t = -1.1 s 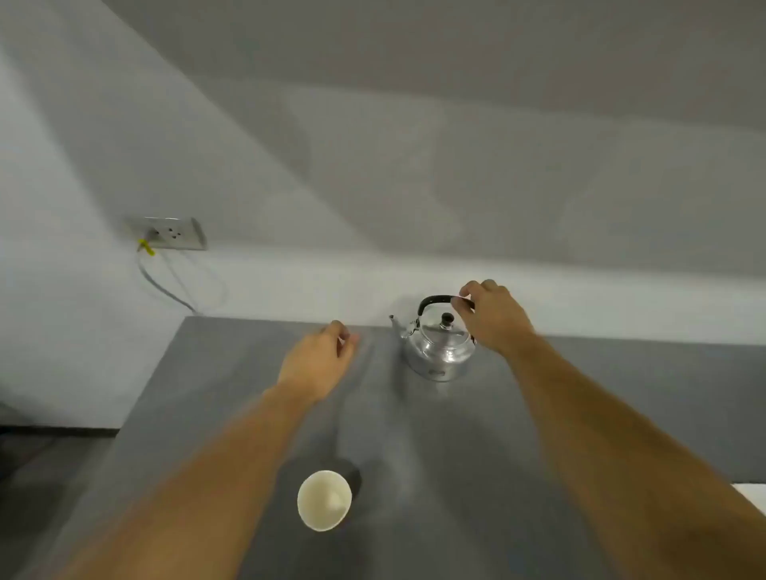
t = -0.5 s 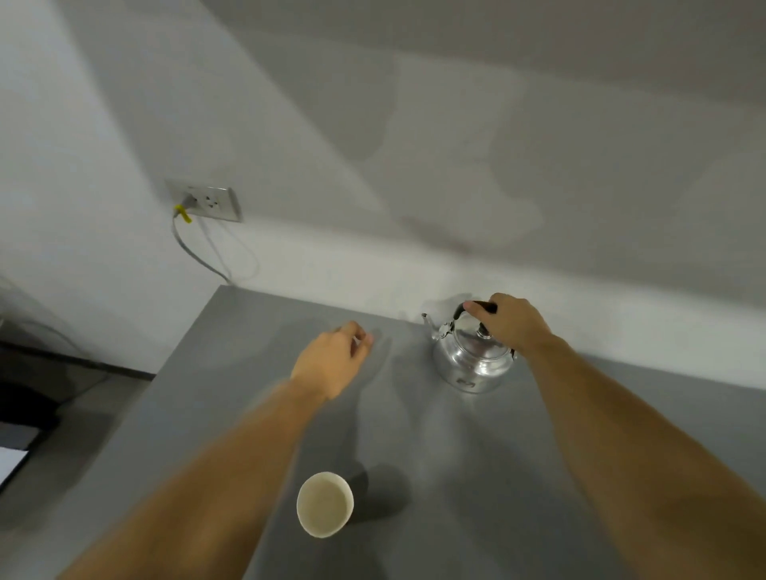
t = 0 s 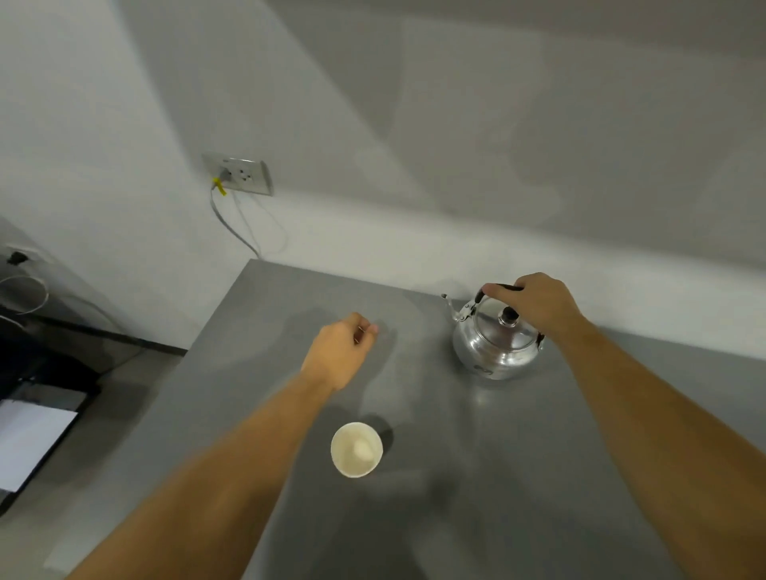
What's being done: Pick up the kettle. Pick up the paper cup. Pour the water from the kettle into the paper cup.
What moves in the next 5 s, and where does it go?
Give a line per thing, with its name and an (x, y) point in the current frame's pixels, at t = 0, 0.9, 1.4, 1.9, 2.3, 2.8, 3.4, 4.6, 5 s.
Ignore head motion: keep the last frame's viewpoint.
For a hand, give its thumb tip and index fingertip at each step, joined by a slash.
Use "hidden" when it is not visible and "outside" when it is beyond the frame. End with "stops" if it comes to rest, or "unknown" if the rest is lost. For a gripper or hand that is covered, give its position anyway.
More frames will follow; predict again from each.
silver metal kettle with black handle: (496, 338) (467, 474) (450, 502) (444, 480) (452, 464) (452, 459) (452, 457) (457, 450) (457, 450)
left hand: (372, 326)/(367, 334) (375, 494)/(360, 441) (373, 484)/(360, 445) (375, 481)/(361, 443) (376, 481)/(362, 439) stops
right hand: (485, 284)/(521, 309) (458, 394)/(514, 426) (412, 414)/(467, 446) (376, 422)/(415, 442) (373, 422)/(407, 442) (367, 420)/(404, 439) (370, 419)/(402, 438) (368, 419)/(392, 435) (370, 420)/(393, 436)

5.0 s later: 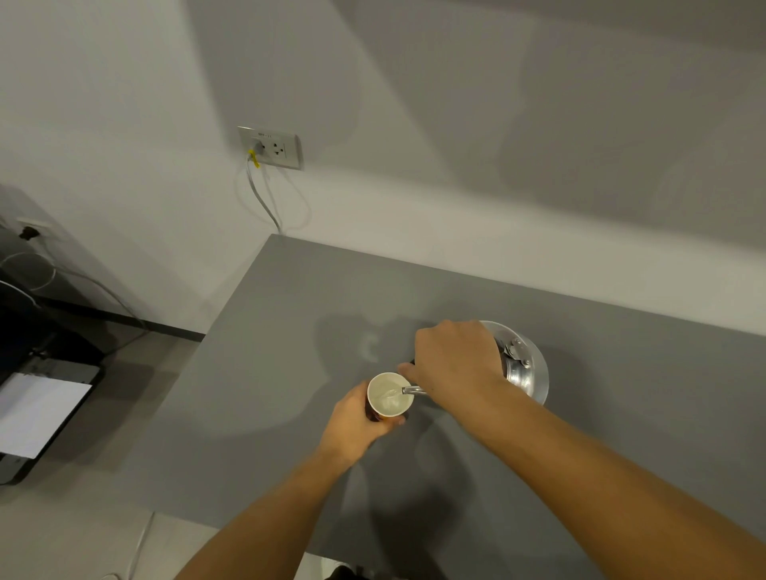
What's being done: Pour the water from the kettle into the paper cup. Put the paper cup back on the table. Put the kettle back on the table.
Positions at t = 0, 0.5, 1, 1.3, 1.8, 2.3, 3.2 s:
silver metal kettle with black handle: (494, 371) (495, 374) (489, 391) (491, 406) (506, 414) (525, 353) (504, 282)
left hand: (406, 423)/(391, 387) (407, 423)/(393, 388) (405, 424)/(389, 389) (406, 423)/(391, 391) (396, 400)/(381, 375) (383, 316)/(384, 342) (414, 276)/(394, 301)
right hand: (411, 357)/(437, 364) (412, 357)/(439, 365) (425, 358)/(459, 368) (442, 360)/(485, 376) (469, 358)/(514, 385) (511, 288)/(547, 324) (516, 227)/(523, 250)

